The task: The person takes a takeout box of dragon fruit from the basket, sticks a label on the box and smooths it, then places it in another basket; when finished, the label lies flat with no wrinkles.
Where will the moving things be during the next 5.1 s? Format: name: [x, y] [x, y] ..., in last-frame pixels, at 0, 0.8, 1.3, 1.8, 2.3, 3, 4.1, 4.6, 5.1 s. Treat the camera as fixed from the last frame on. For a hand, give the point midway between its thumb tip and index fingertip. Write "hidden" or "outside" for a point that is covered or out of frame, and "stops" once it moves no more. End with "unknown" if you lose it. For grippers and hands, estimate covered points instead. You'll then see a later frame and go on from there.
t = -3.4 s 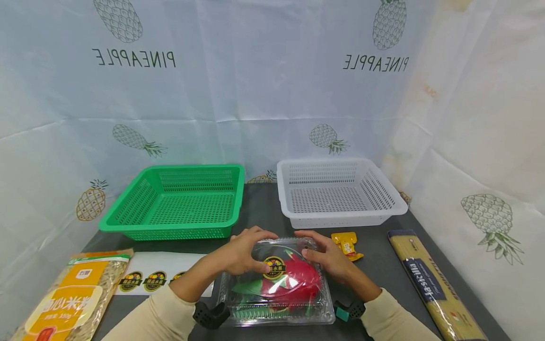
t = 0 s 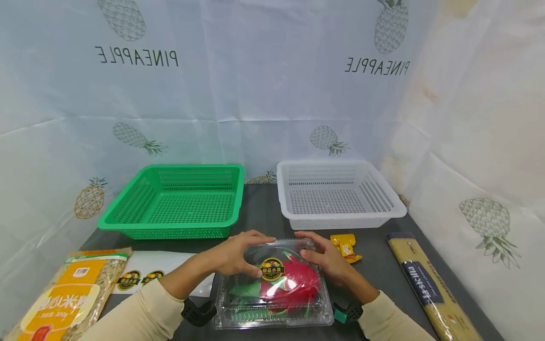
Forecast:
left hand: [269, 260] [259, 242] [244, 228] [226, 215] [202, 204] [169, 195] [118, 189] [103, 194] [104, 200]

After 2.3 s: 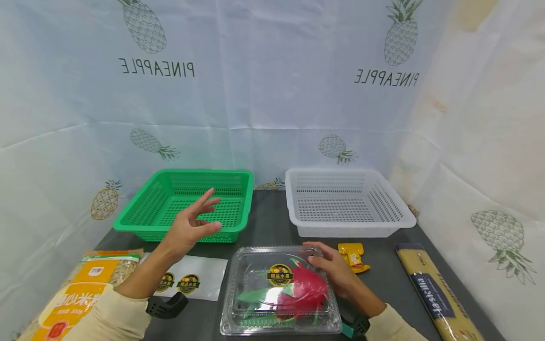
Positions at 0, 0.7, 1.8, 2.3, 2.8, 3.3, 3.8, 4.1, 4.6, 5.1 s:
clear plastic takeout box of dragon fruit: [281, 290] [281, 290] [282, 290] [281, 290] [281, 291] [281, 290] [282, 290] [284, 285] [286, 273] [277, 239]
round black and gold label sticker: [280, 276] [280, 276] [280, 276] [280, 276] [280, 276] [280, 276] [281, 275] [283, 271] [286, 258] [274, 227]
left hand: [213, 207] [182, 197] [134, 191] [120, 195] [120, 202] [132, 208] [133, 214] stops
right hand: [307, 253] [307, 253] [307, 253] [307, 254] [307, 254] [307, 254] [308, 252] [312, 250] [319, 236] [312, 204]

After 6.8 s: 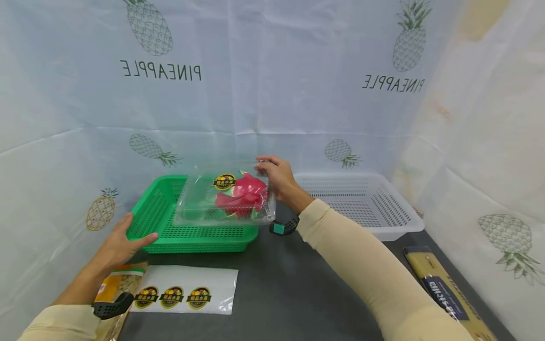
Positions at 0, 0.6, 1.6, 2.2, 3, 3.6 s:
clear plastic takeout box of dragon fruit: [226, 196] [213, 203] [205, 214] [199, 217] [189, 217] [187, 217]
round black and gold label sticker: [225, 182] [212, 191] [202, 205] [198, 207] [188, 209] [185, 209]
right hand: [256, 161] [239, 170] [227, 185] [221, 189] [219, 193] [218, 195]

